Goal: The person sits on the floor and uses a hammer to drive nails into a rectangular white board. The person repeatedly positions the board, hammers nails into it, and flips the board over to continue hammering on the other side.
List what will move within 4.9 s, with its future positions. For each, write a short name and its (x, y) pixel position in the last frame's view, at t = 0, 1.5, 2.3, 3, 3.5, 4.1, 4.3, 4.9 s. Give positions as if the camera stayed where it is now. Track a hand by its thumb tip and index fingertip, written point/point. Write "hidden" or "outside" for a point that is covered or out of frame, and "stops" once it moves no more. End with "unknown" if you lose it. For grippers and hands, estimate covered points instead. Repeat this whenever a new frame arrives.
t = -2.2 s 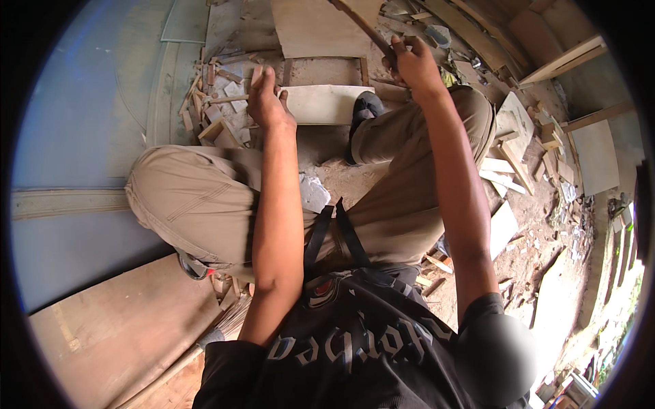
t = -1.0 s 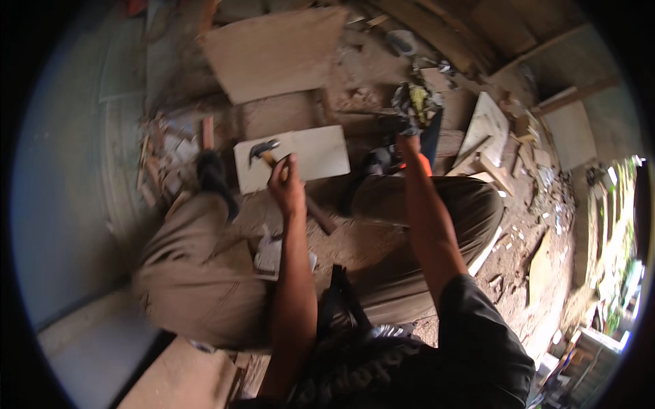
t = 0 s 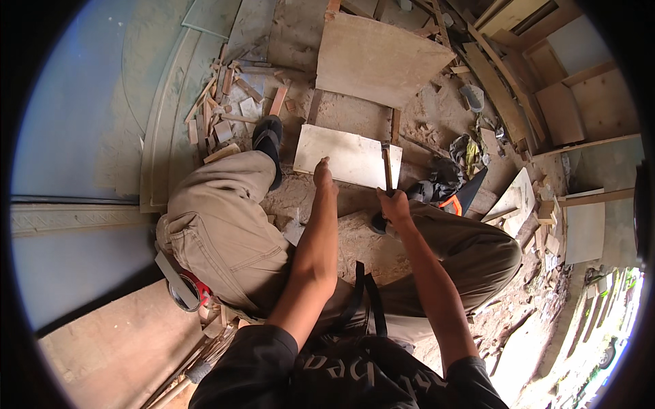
claw hammer with wooden handle: (388, 172) outside (389, 64) outside (418, 26) (353, 145) (338, 173) (347, 190)
wooden frame with white board and plywood panel: (348, 157) (367, 19) (347, 75) (381, 15) (374, 43) (356, 133) (355, 148) (358, 160)
small metal nail: hidden hidden hidden hidden hidden hidden (323, 134) (360, 159)
left hand: (326, 161)/(328, 158) (310, 61)/(319, 58) (305, 77)/(312, 71) (308, 3)/(308, 2) (315, 16)/(318, 13) (325, 115)/(327, 113) (326, 136)/(323, 132) (361, 160)/(360, 157)
right hand: (378, 189)/(384, 204) (412, 30)/(428, 21) (397, 103)/(411, 93) (437, 30)/(452, 27) (424, 64)/(432, 55) (377, 158)/(376, 149) (369, 181)/(366, 174) (367, 195)/(367, 190)

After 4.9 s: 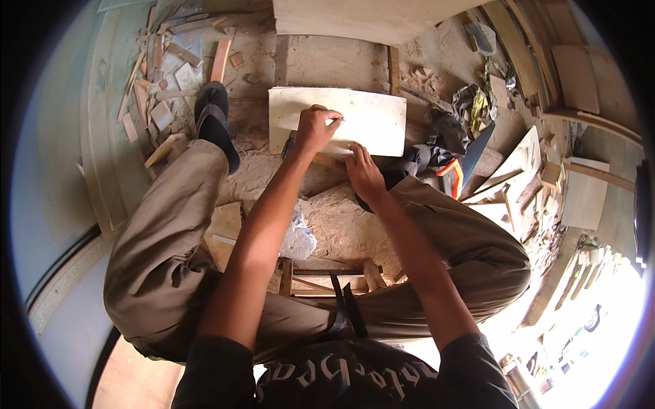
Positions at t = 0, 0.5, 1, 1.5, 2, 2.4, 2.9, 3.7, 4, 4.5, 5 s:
claw hammer with wooden handle: (325, 161) (365, 202) (382, 165) (360, 160) (357, 162) (360, 158) (354, 160) (356, 167) (346, 155) (367, 162) (354, 159)
left hand: (342, 121)/(340, 117) (340, 121)/(339, 119) (340, 123)/(337, 120) (339, 128)/(339, 124) (339, 129)/(338, 126) (341, 128)/(339, 125) (327, 125)/(331, 116) (321, 118)/(321, 99) (321, 119)/(321, 100) (345, 127)/(327, 101) (340, 130)/(328, 103)
right hand: (351, 165)/(351, 158) (391, 229)/(388, 223) (377, 196)/(372, 209) (357, 182)/(359, 192) (357, 183)/(359, 193) (361, 179)/(360, 191) (357, 180)/(357, 191) (357, 185)/(353, 196) (349, 174)/(345, 187) (364, 183)/(355, 196) (354, 178)/(349, 192)

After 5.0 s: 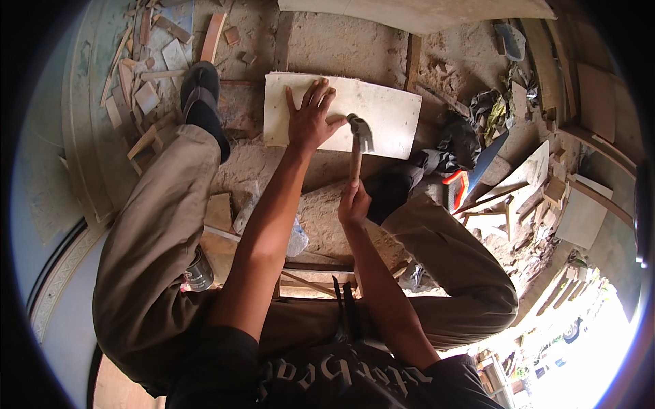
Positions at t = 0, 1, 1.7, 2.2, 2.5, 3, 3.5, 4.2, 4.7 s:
claw hammer with wooden handle: (356, 157) (357, 158) (361, 157) (369, 156) (357, 149) (410, 138) (533, 214) (476, 182) (448, 181)
wooden frame with white board and plywood panel: (342, 115) (342, 115) (342, 115) (342, 115) (342, 115) (346, 111) (470, 21) hidden hidden
left hand: (343, 122)/(333, 92) (349, 143)/(334, 92) (333, 152)/(340, 85) unknown
right hand: (355, 178)/(347, 192) (354, 180)/(349, 190) (357, 178)/(350, 186) (361, 177)/(355, 184) (353, 172)/(352, 184) (384, 155)/(389, 174) (484, 244)/(482, 240) (457, 201)/(448, 205) (434, 204)/(431, 208)

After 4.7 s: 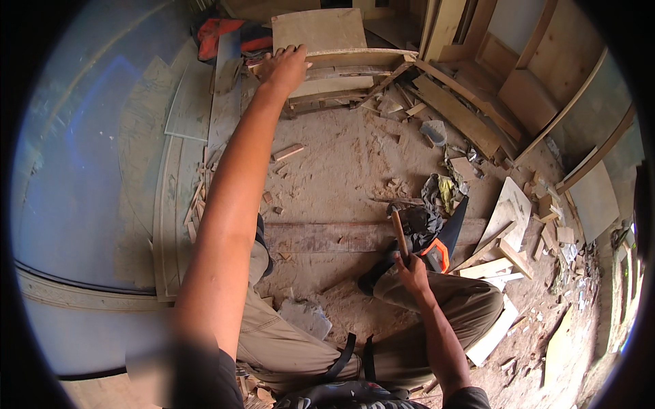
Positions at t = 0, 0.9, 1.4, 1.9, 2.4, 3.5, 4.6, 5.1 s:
claw hammer with wooden handle: (401, 237) (395, 270) (413, 258) (434, 233) (436, 235) (437, 224) (414, 229) (391, 240)
wooden frame with white board and plywood panel: (336, 59) (333, 230) (334, 237) stops
small metal nail: hidden hidden hidden hidden hidden hidden (364, 232) (321, 241)
left hand: (308, 63)/(300, 53) (311, 250)/(330, 231) (346, 257)/(352, 240) (405, 237)/(407, 232) (408, 229)/(405, 225) (410, 230)/(409, 225) (368, 231)/(371, 229) (325, 237)/(325, 237)
right hand: (396, 254)/(403, 264) (397, 291)/(405, 291) (415, 276)/(423, 278) (430, 249)/(431, 257) (431, 249)/(431, 260) (432, 242)/(433, 256) (408, 245)/(410, 259) (390, 256)/(398, 266)

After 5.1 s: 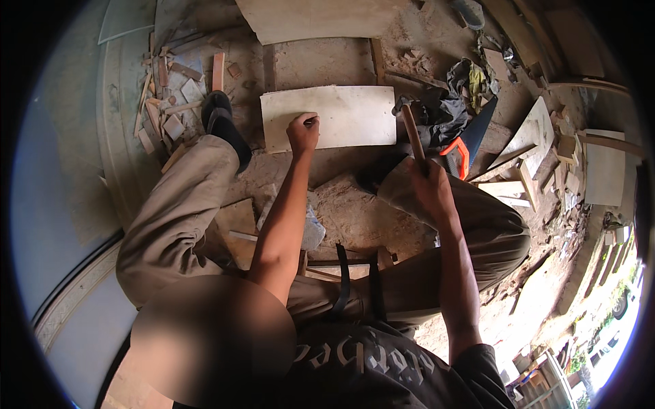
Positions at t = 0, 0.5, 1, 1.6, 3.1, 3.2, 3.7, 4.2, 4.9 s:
claw hammer with wooden handle: (413, 137) (417, 141) (414, 142) (415, 149) (403, 143) stops
small metal nail: (311, 121) (307, 113) (313, 114) (323, 110) (320, 109) (319, 111) (319, 112) (325, 112) (326, 114)

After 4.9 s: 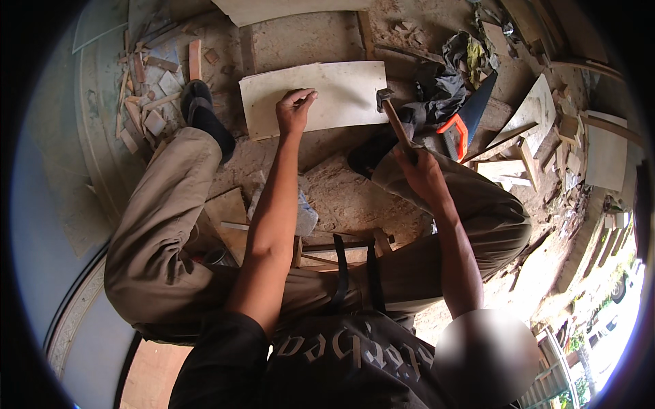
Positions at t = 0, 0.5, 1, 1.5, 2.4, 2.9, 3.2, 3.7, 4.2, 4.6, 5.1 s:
claw hammer with wooden handle: (396, 125) (399, 125) (398, 127) (398, 126) (342, 118) (343, 118) (341, 118) (348, 118) (349, 118) (344, 118) (340, 115)
left hand: (314, 92)/(312, 88) (312, 94)/(310, 91) (313, 94)/(312, 92) (315, 94)/(313, 91) (319, 100)/(315, 97) (321, 100)/(317, 98) (320, 100)/(315, 97) (322, 99)/(317, 97) (322, 98)/(317, 97) (321, 99)/(317, 97) (303, 95)/(299, 80)
right hand: (398, 152)/(409, 152) (400, 152)/(410, 151) (399, 153)/(409, 154) (400, 152)/(409, 152) (348, 145)/(358, 152) (349, 143)/(359, 151) (348, 145)/(358, 151) (352, 145)/(362, 150) (352, 144)/(361, 150) (351, 145)/(361, 150) (344, 146)/(354, 147)

